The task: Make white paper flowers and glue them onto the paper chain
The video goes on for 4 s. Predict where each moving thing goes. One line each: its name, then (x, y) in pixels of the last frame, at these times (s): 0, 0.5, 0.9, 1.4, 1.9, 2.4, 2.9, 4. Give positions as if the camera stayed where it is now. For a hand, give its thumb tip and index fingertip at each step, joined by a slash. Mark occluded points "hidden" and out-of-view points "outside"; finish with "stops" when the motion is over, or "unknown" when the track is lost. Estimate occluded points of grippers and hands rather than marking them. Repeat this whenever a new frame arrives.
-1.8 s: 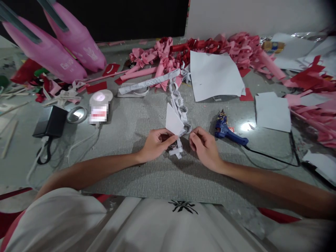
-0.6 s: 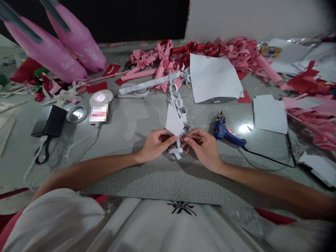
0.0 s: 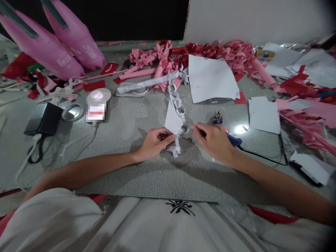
right hand: (192, 127)/(199, 137) (179, 137)/(180, 141) (180, 139)/(180, 141) (178, 141)/(179, 141) (183, 137)/(183, 143) (187, 132)/(189, 141) (178, 142)/(178, 144) (182, 140)/(184, 139)

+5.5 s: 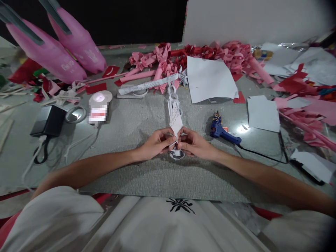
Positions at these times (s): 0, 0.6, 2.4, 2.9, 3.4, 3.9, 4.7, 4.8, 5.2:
white paper chain with rolled handle and pointed tip: (174, 105) (176, 107) (158, 72) (156, 99) (146, 91) (155, 98) (171, 107) stops
white paper flower: (183, 79) (183, 79) (183, 79) (184, 78) (192, 79) (202, 81) (188, 128) stops
folded white paper strip: (169, 111) (172, 118) (238, 102) (242, 102) stops
left hand: (179, 139)/(176, 139) (181, 151)/(174, 153) (141, 100)/(141, 99) (146, 125)/(143, 111) (140, 115)/(135, 106) (147, 121)/(144, 113) (173, 143)/(169, 132) (172, 143)/(168, 127) (166, 143)/(169, 133)
right hand: (178, 145)/(179, 140) (184, 141)/(183, 140) (228, 74)/(233, 69) (185, 81)/(189, 78) unknown

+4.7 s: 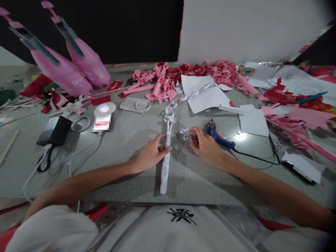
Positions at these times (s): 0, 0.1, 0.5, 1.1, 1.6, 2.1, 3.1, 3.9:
white paper flower: (185, 134) (185, 134) (184, 133) (185, 128) (185, 128) (185, 128) (186, 133) (170, 131)
blue hot glue gun: (215, 134) (215, 134) (215, 134) (215, 134) (214, 135) (200, 133) (223, 114) (200, 138)
left hand: (173, 148)/(169, 138) (172, 148)/(167, 134) (167, 148)/(169, 139) (170, 159)/(171, 142) (172, 158)/(173, 138) (174, 161)/(171, 148) (187, 135)/(189, 131) (169, 135)/(166, 135)
right hand: (192, 139)/(187, 132) (191, 140)/(186, 133) (190, 140)/(187, 133) (194, 137)/(191, 134) (223, 142)/(220, 132) (199, 140)/(195, 143) (222, 120)/(211, 127) (197, 148)/(191, 146)

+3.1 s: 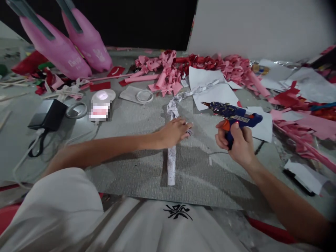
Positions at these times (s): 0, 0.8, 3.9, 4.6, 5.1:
white paper flower: (189, 130) (172, 127) (169, 129) stops
blue hot glue gun: (235, 115) (204, 138) (200, 140) (203, 141) (200, 140)
left hand: (189, 133)/(192, 128) (171, 131)/(168, 131) (171, 139)/(166, 127) (171, 135)/(164, 125) (171, 138)/(166, 127)
right hand: (232, 121)/(218, 128) (200, 147)/(192, 145) (196, 149)/(194, 150) (198, 151)/(195, 151) (196, 149)/(195, 150)

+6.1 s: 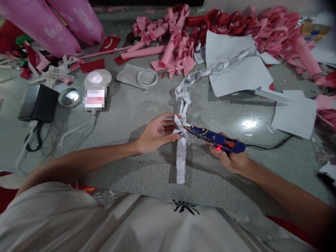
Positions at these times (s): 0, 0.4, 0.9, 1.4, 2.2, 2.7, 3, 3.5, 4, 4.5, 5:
blue hot glue gun: (216, 139) (217, 138) (218, 140) (214, 139) (216, 140) (218, 140) (218, 138) (217, 139) (216, 138) (217, 138) (260, 128)
left hand: (181, 138)/(182, 120) (180, 137)/(180, 120) (180, 133)/(180, 116) (181, 140)/(181, 120) (180, 136)/(177, 120) (179, 137)/(176, 120) (180, 138)/(176, 121) (180, 138)/(176, 121) (180, 138)/(176, 121) (180, 137)/(176, 122) (178, 132)/(174, 118)
right hand: (210, 147)/(211, 150) (209, 147)/(216, 155) (210, 149)/(213, 151) (208, 149)/(209, 148) (210, 148)/(211, 149) (211, 150)/(210, 147) (211, 148)/(214, 151) (210, 148)/(216, 154) (210, 148)/(212, 150) (210, 147)/(214, 151) unknown

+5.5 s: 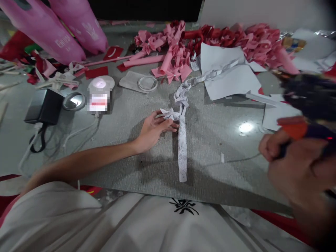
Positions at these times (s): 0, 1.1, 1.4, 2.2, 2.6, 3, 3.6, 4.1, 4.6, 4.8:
white paper flower: (170, 115) (176, 120) (180, 126) (186, 133) (186, 131) (212, 120) (201, 127) (185, 133) stops
blue hot glue gun: (312, 105) (242, 121) (232, 131) stops
left hand: (174, 121)/(168, 117) (179, 128)/(172, 121) (182, 139)/(175, 123) (187, 147)/(183, 133) (191, 146)/(184, 132) (185, 149)/(180, 134) (183, 154)/(185, 143) (185, 157)/(184, 145) (184, 154)/(184, 140) (184, 154)/(185, 137)
right hand: (265, 138)/(246, 137) (232, 132)/(238, 128) (230, 143)/(235, 135) (190, 143)/(198, 134) (187, 137)/(191, 133) (211, 125)/(218, 121) (200, 131)/(204, 127) (193, 137)/(182, 132) (188, 139)/(179, 135) (187, 139)/(182, 130)

